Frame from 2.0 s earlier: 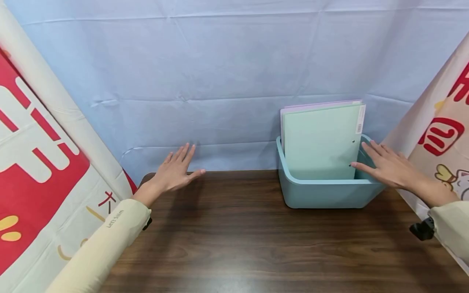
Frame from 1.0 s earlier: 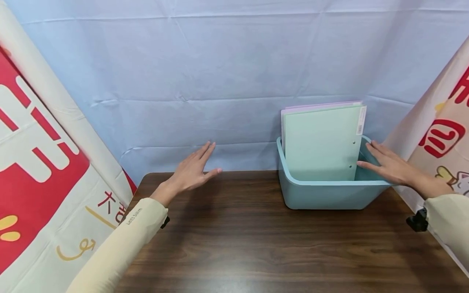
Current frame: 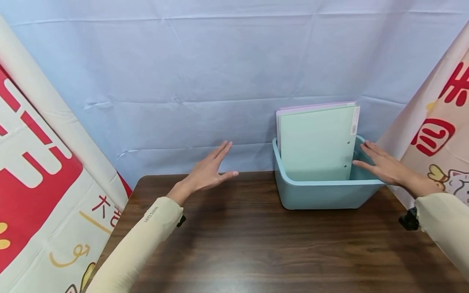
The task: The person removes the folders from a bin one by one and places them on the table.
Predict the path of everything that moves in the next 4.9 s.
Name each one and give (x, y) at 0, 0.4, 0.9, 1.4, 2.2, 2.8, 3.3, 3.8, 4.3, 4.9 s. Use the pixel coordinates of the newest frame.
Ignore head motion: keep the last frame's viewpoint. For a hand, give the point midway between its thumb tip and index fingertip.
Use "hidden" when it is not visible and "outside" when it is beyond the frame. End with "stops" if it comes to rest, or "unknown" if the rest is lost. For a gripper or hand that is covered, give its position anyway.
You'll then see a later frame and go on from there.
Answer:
left hand: (241, 158) (251, 155) (264, 153) (276, 152) (289, 148) (295, 146) (295, 141) (298, 138) (303, 140) (311, 142)

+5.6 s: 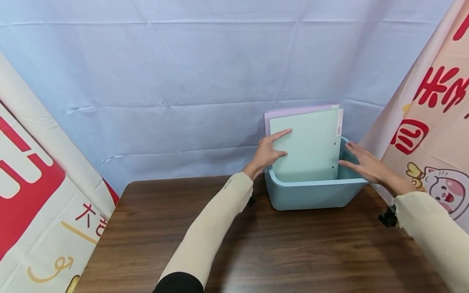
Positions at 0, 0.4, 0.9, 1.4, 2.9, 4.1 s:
mint green folder: (305, 151) (302, 148) (302, 141) (297, 132) (281, 114) (251, 112)
left hand: (295, 142) (292, 140) (290, 134) (285, 128) (255, 118) (218, 119)

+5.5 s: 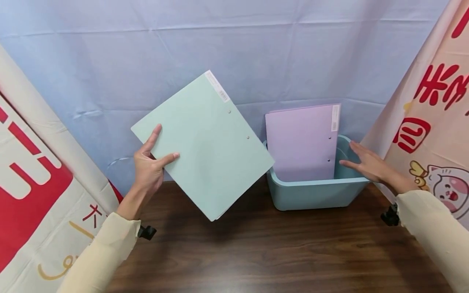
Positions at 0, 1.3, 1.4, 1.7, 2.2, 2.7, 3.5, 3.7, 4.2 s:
mint green folder: (204, 145) (177, 182) (176, 185) (171, 190) (163, 198) (157, 203) (150, 214) stops
left hand: (174, 140) (158, 157) (157, 159) (154, 162) (147, 169) (144, 175) (141, 186) stops

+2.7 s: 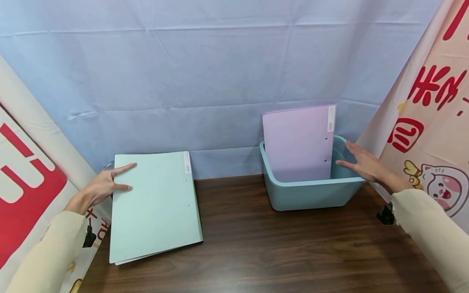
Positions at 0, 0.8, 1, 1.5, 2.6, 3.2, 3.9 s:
mint green folder: (154, 205) (149, 214) (148, 214) (148, 216) (155, 223) stops
left hand: (140, 176) (137, 188) (136, 188) (136, 189) (137, 185) (142, 178) (150, 171)

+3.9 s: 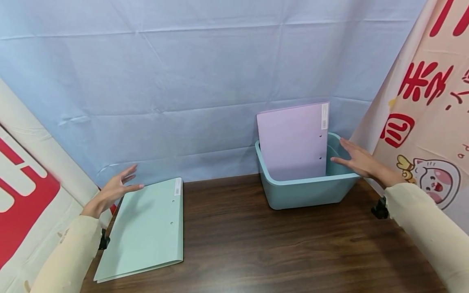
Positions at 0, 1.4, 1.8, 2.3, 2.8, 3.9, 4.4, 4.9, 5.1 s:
left hand: (146, 175) (174, 167) (182, 164) (194, 160) (207, 158) (240, 148) (251, 145) (261, 143) (264, 142)

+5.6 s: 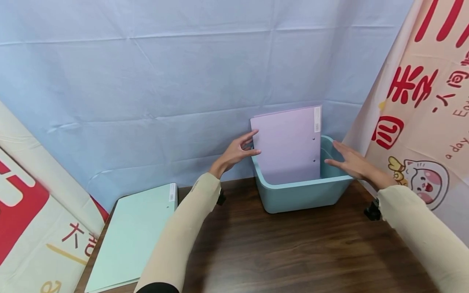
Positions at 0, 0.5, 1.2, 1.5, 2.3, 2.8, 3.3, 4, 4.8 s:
lavender folder: (287, 148) (287, 148) (288, 149) (288, 150) (289, 149) (289, 148) (287, 143) (283, 136) (271, 124)
left hand: (264, 140) (271, 137) (277, 135) (277, 135) (277, 136) (278, 137) (274, 135) (265, 132) (246, 124)

